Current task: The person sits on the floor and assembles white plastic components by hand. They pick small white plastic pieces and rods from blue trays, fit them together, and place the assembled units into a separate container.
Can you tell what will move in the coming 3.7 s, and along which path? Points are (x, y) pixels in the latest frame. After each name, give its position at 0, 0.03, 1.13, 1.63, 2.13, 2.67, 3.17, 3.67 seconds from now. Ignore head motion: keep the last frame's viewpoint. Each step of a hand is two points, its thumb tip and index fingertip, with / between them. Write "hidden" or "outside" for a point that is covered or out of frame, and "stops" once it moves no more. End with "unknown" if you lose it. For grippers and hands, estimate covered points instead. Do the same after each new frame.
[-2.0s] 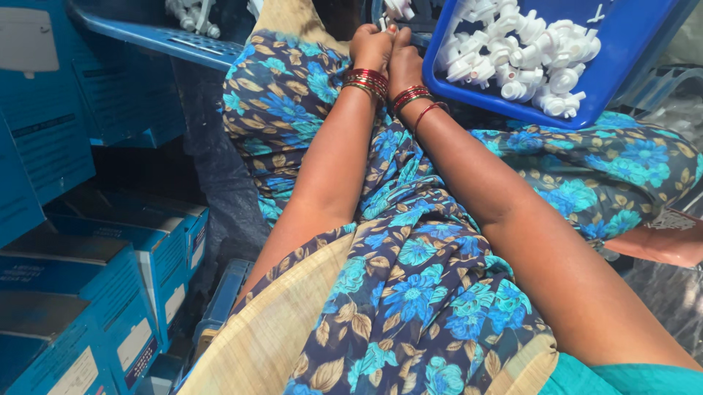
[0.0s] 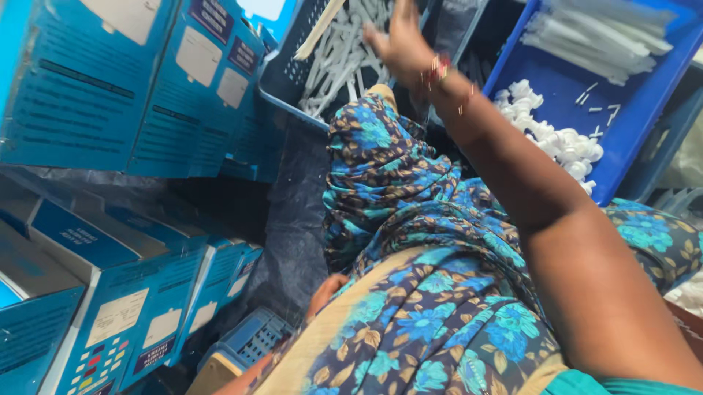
left hand: (356, 270)/(354, 268) (356, 272)/(354, 270) (330, 172)/(326, 166) unknown

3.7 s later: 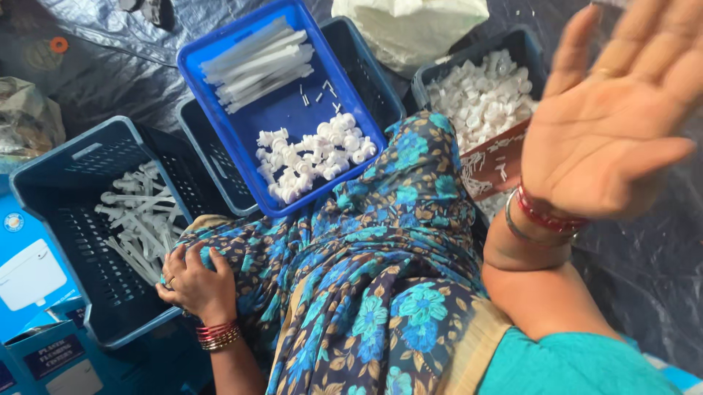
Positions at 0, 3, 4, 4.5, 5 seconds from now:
long cream plastic rod: outside outside (305, 106) (334, 127) (358, 245)
small white plastic valve fitting: hidden (263, 131) (266, 186) (306, 242) (326, 252)
left hand: (213, 250)/(202, 246) (238, 132)/(241, 133) (258, 177)/(268, 167) (321, 229)/(308, 222) (341, 241)/(327, 240)
right hand: (581, 144)/(657, 17) (256, 95)/(255, 86) (286, 134)/(292, 114) (300, 106)/(302, 86) (318, 95)/(327, 92)

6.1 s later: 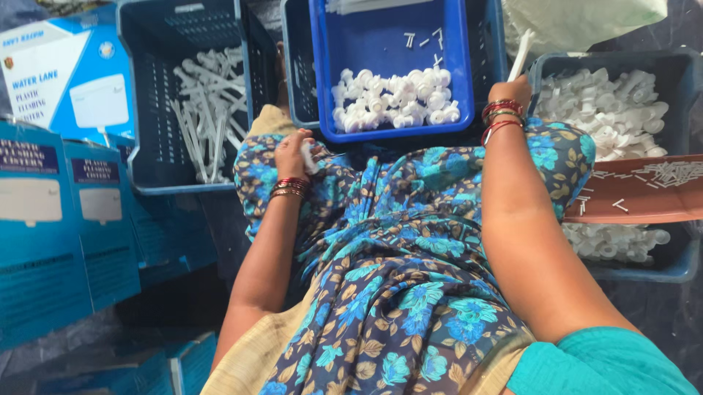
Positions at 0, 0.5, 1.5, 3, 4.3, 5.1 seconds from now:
long cream plastic rod: (511, 83) (503, 89) (492, 101) (470, 93) (482, 102) (478, 114)
small white plastic valve fitting: (309, 157) (304, 136) (300, 132) hidden (295, 145) (307, 140)
left hand: (307, 120)/(311, 121) (311, 100)/(303, 106) (308, 118)/(304, 124) (322, 123)/(308, 127) (311, 137)/(299, 135) (318, 131)/(308, 126)
right hand: (512, 75)/(516, 73) (503, 82)/(509, 79) (480, 101)/(486, 102) (462, 92)/(474, 83) (472, 95)/(484, 101) (472, 112)/(480, 103)

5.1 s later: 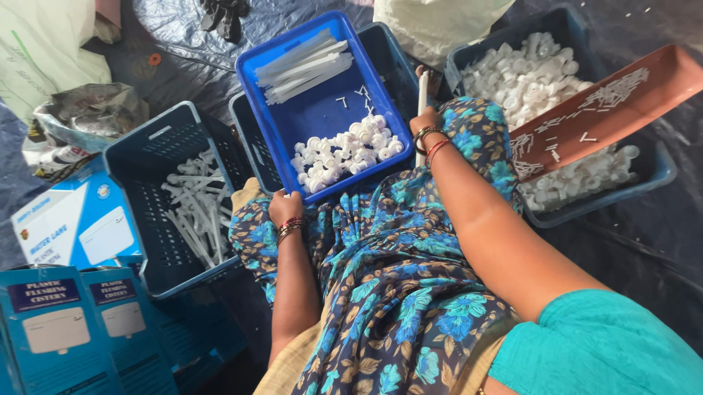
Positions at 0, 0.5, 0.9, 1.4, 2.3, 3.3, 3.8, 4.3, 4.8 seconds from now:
long cream plastic rod: (422, 118) (416, 124) (409, 123) (410, 122) (413, 123) (428, 102) (415, 125) (384, 172) (418, 148)
small white plastic valve fitting: (288, 196) (289, 193) (291, 195) (295, 197) (305, 190) (281, 191) (315, 203) (324, 188) (321, 203)
left hand: (293, 185)/(284, 185) (296, 182)/(286, 181) (296, 181)/(286, 182) (299, 181)/(286, 179) (308, 176)/(302, 177) (270, 186)/(260, 183) (323, 204)/(316, 189) (318, 184)/(321, 169) (328, 203)/(322, 188)
right hand: (416, 118)/(420, 110) (401, 123)/(413, 114) (393, 124)/(406, 116) (404, 121)/(411, 112) (402, 124)/(413, 111) (415, 98)/(434, 81) (426, 143)/(423, 131) (403, 180)/(385, 160) (416, 163)/(405, 140)

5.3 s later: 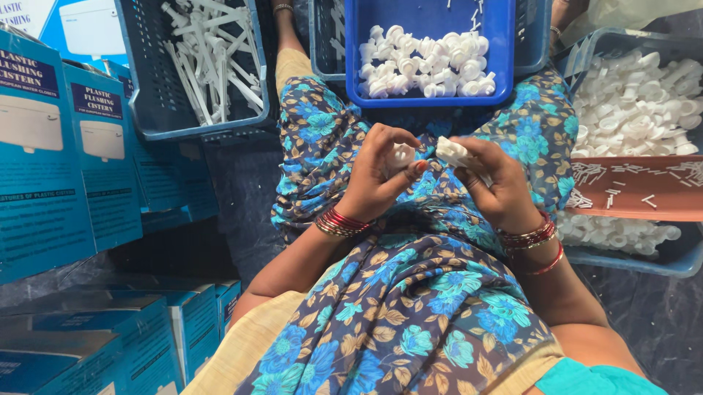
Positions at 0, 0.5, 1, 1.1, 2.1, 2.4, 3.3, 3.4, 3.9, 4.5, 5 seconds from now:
long cream plastic rod: (467, 162) (465, 165) (495, 177) (497, 177) (509, 182) (515, 175) (538, 162) (536, 162) (456, 68) (430, 43) (429, 52)
small white plastic valve fitting: (400, 157) (408, 166) (426, 173) (425, 172) (425, 186) (426, 183) (430, 165) (427, 162) (375, 111) (367, 109) (369, 109)
left hand: (424, 167)/(416, 143) (435, 177)/(423, 148) (440, 184)/(435, 157) (440, 184)/(436, 157) (441, 196)/(437, 169) (439, 193)/(437, 168) (439, 172)/(438, 150) (436, 165)/(436, 151) (372, 102)/(375, 99) (357, 98)/(361, 97) (360, 99)/(364, 98)
right hand: (461, 171)/(459, 142) (452, 175)/(453, 147) (449, 179)/(447, 162) (449, 180)/(446, 162) (458, 196)/(442, 170) (455, 192)/(442, 167) (459, 175)/(445, 154) (455, 172)/(438, 150) (456, 127)/(480, 89) (491, 49)/(499, 38) (477, 19)/(475, 32)

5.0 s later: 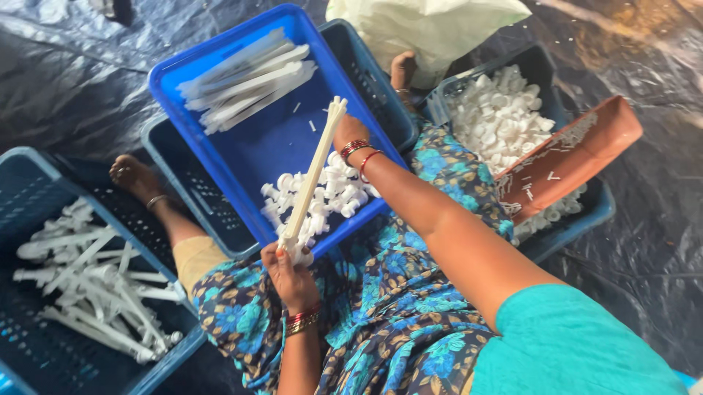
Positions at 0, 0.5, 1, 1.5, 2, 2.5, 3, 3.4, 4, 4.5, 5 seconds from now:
long cream plastic rod: (313, 173) (315, 174) (317, 172) (342, 177) (414, 198) (419, 203) (424, 207) stops
small white plastic valve fitting: (293, 252) (296, 251) (294, 249) (310, 256) (362, 292) (367, 300) (371, 305) stops
tiny white plastic pin: hidden hidden (329, 110) (356, 244) (392, 298) (393, 308) (394, 314) (397, 314) (399, 316) (396, 314) (394, 312)
left hand: (279, 252)/(282, 245) (281, 252)/(284, 245) (280, 249)/(283, 242) (303, 255)/(304, 250) (356, 301)/(352, 284) (362, 311)/(358, 293) (366, 315)/(362, 298) stops
right hand: (331, 115)/(336, 123) (327, 110)/(331, 117) (338, 116)/(333, 101) (363, 249)/(359, 239) (396, 307)/(393, 298) (398, 319)/(397, 308) (398, 325)/(396, 314) (399, 328)/(399, 316) (402, 329)/(402, 317) (400, 326)/(401, 316) (397, 324)/(400, 314)

